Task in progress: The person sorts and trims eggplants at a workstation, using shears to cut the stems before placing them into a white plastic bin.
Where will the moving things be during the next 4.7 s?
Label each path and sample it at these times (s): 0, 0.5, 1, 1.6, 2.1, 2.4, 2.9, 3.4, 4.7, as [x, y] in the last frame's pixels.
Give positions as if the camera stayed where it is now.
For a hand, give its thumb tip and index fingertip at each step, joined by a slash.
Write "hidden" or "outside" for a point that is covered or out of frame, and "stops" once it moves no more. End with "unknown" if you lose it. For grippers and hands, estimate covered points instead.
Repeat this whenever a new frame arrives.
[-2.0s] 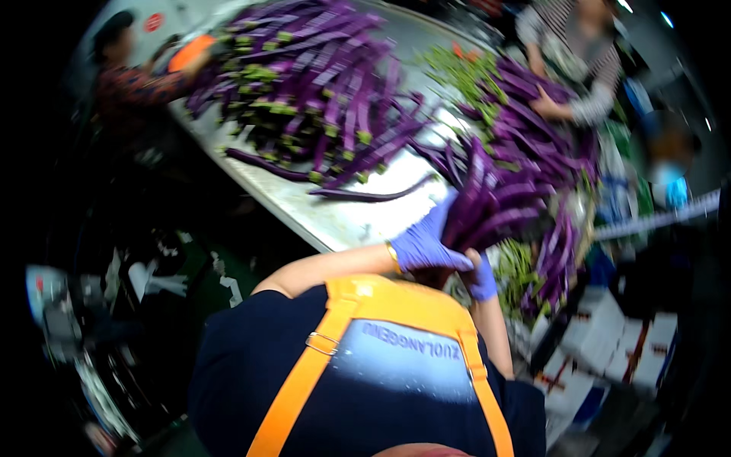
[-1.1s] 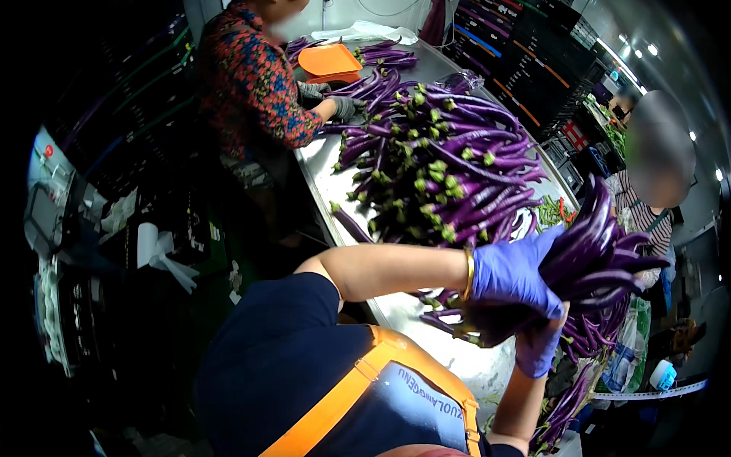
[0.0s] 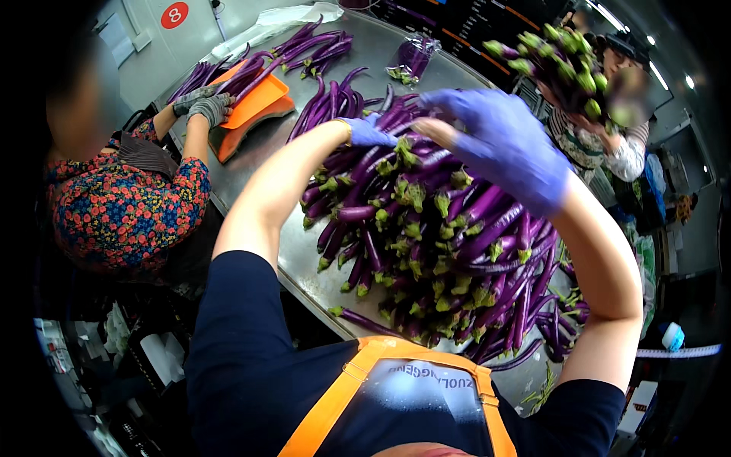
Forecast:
long curved eggplant: [516, 361] [516, 361] [513, 371] [532, 348] [529, 360] [529, 353] [513, 387] [534, 334] [539, 298]
small bunch of eggplants: [560, 329] [560, 329] [560, 329] [560, 329] [545, 340] [551, 343] [542, 337] [596, 344] [524, 378]
left hand: [396, 145]/[379, 122] [289, 159]/[291, 151] [478, 368]/[482, 356] [528, 392]/[522, 383] [537, 363]/[528, 362] [526, 372]/[532, 358] [505, 397]/[500, 390] [539, 370]/[537, 360] [505, 399]/[501, 388]
right hand: [424, 126]/[432, 109] [587, 374]/[589, 365] [536, 380]/[542, 368] [528, 366]/[534, 347] [546, 338]/[552, 336] [541, 361]/[561, 337] [540, 358]/[556, 332] [590, 354]/[585, 346] [528, 379]/[532, 360]

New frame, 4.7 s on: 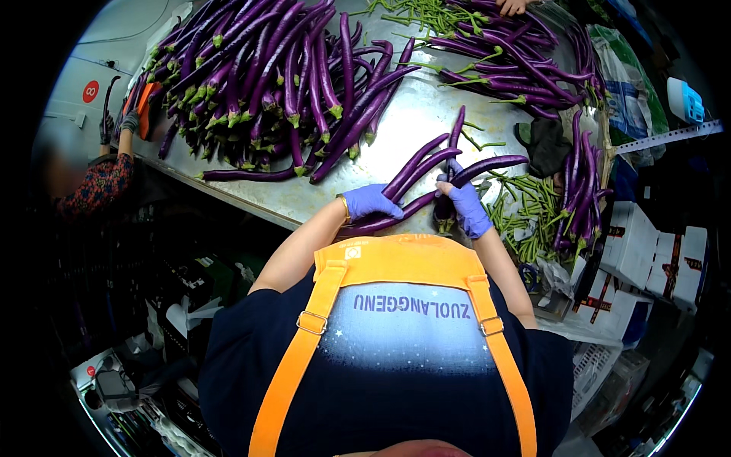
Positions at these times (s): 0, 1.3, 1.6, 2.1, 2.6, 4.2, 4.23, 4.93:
small bunch of eggplants: [428, 183] [405, 174] [404, 175] [411, 175] [413, 182] [415, 181] [418, 181] [270, 115]
left hand: [402, 216]/[403, 206] [404, 178]/[407, 184] [410, 182]/[415, 182] [414, 177]/[431, 180] [404, 160]/[430, 180] [433, 193]/[438, 200] [434, 196]/[439, 201] [317, 162]/[323, 114]
right hand: [440, 185]/[446, 161] [417, 189]/[425, 175] [423, 175]/[415, 185] [431, 173]/[417, 175] [431, 172]/[417, 179] [538, 160]/[543, 163] [515, 168]/[518, 175] [413, 153]/[417, 129]

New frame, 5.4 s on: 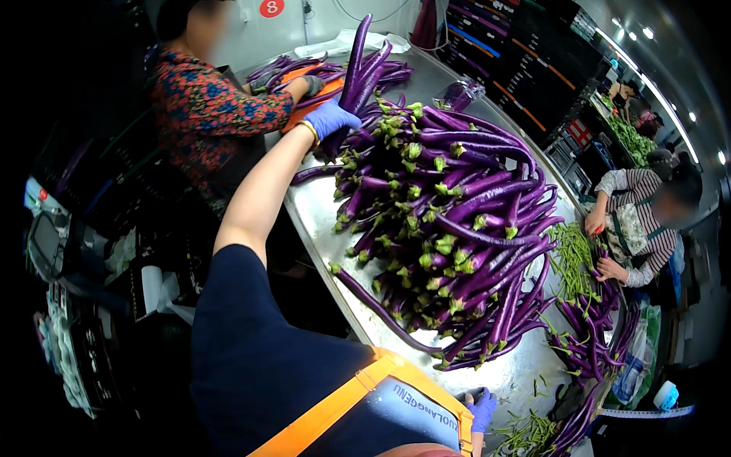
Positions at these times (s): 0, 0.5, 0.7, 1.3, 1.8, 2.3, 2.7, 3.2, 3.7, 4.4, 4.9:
left hand: [359, 124]/[359, 110] [364, 119]/[355, 100] [364, 108]/[359, 103] [434, 56]/[439, 37] [487, 414]/[496, 413] outside outside outside outside outside outside
right hand: [466, 399]/[484, 389] [461, 407]/[483, 398] [460, 407]/[481, 400] [463, 434]/[481, 434] outside outside outside outside outside outside outside

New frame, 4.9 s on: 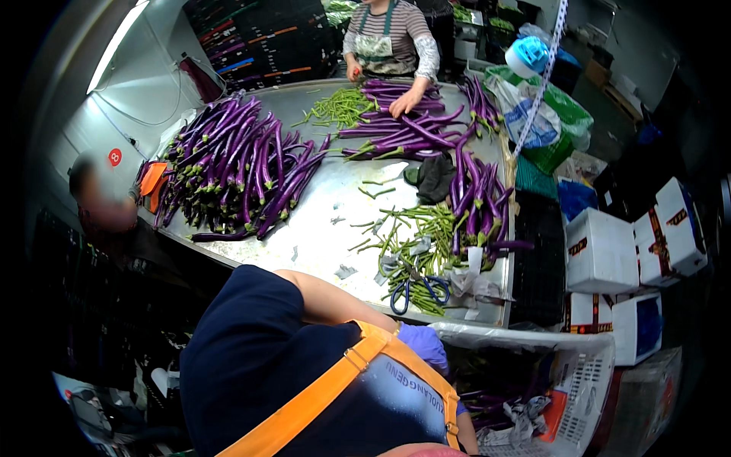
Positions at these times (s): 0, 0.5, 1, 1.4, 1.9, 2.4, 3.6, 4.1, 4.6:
bunch of long-stemmed eggplants: [480, 400] [486, 396] [487, 393] [478, 387] [456, 409] [437, 418] [371, 229] [347, 243] [332, 237]
left hand: [429, 375]/[433, 371] [454, 414]/[458, 411] [503, 366]/[503, 372] [501, 369]/[504, 376] [473, 405]/[479, 409] [449, 426]/[472, 402] [329, 242]/[387, 222] [333, 253]/[359, 230] [334, 261]/[352, 251]
right hand: [464, 374]/[452, 380] [510, 368]/[494, 368] [521, 370]/[503, 368] [518, 368]/[501, 367] [490, 404]/[472, 395] [462, 421]/[448, 402] [362, 235]/[373, 224] [344, 276]/[349, 286] [341, 271]/[343, 276]

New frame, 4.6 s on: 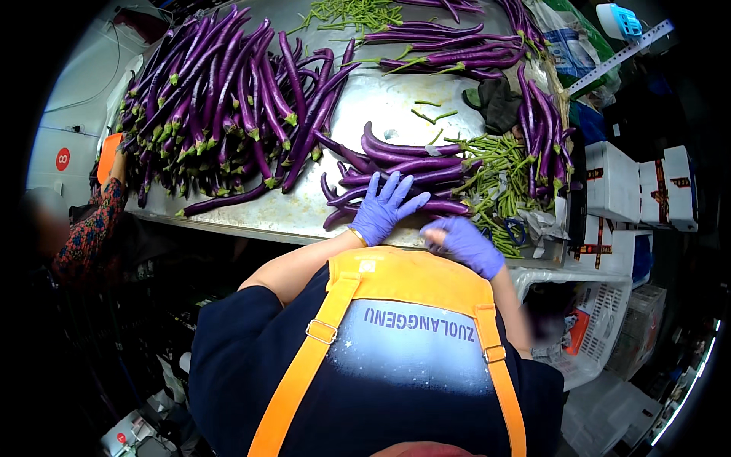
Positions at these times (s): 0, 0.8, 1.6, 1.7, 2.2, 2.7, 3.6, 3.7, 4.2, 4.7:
bunch of long-stemmed eggplants: [394, 177] [403, 172] [414, 173] [428, 174] [416, 166] [423, 167] [420, 165] stops
blue-handled shears: [512, 230] hidden hidden [497, 221] [493, 240] [469, 266] [466, 250] [463, 251] [472, 244] [480, 241]
left hand: [400, 206]/[427, 197] [421, 195]/[436, 166] [424, 167]/[429, 136] [427, 183]/[438, 140] [418, 189]/[430, 181] [428, 192]/[440, 184] [425, 194]/[439, 186] [425, 195]/[439, 187] [430, 202]/[441, 196] [431, 201]/[441, 196]
right hand: [426, 227]/[424, 230] [547, 152]/[554, 140] [488, 230]/[502, 218] [484, 227]/[502, 210] [484, 238]/[485, 230] [467, 257]/[458, 263] [462, 235]/[453, 248] [457, 242]/[454, 257] [463, 240]/[476, 240] [472, 236]/[485, 239]

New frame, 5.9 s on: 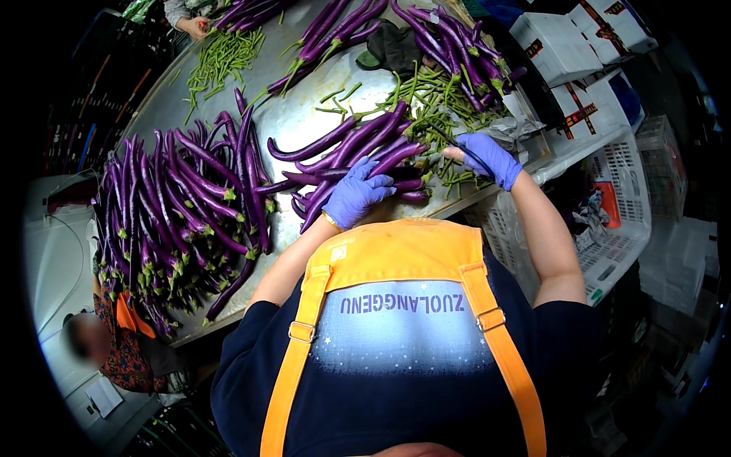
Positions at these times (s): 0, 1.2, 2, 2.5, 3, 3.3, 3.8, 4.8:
blue-handled shears: [466, 153] [452, 176] [462, 173] [452, 165] [450, 170] [458, 183] [449, 176] [458, 161]
left hand: [380, 196]/[393, 190] [394, 198]/[373, 176] [421, 155]/[409, 153] [423, 171]/[412, 155] [413, 174]/[405, 164] [398, 177]/[392, 163] [402, 177]/[394, 170] [392, 139]/[381, 127]
right hand: [443, 157]/[459, 158] [437, 184]/[456, 178] [447, 176]/[453, 183] [433, 168]/[446, 163] [434, 174]/[450, 169] [443, 186]/[465, 191] [433, 180]/[452, 190] [437, 162]/[456, 167]

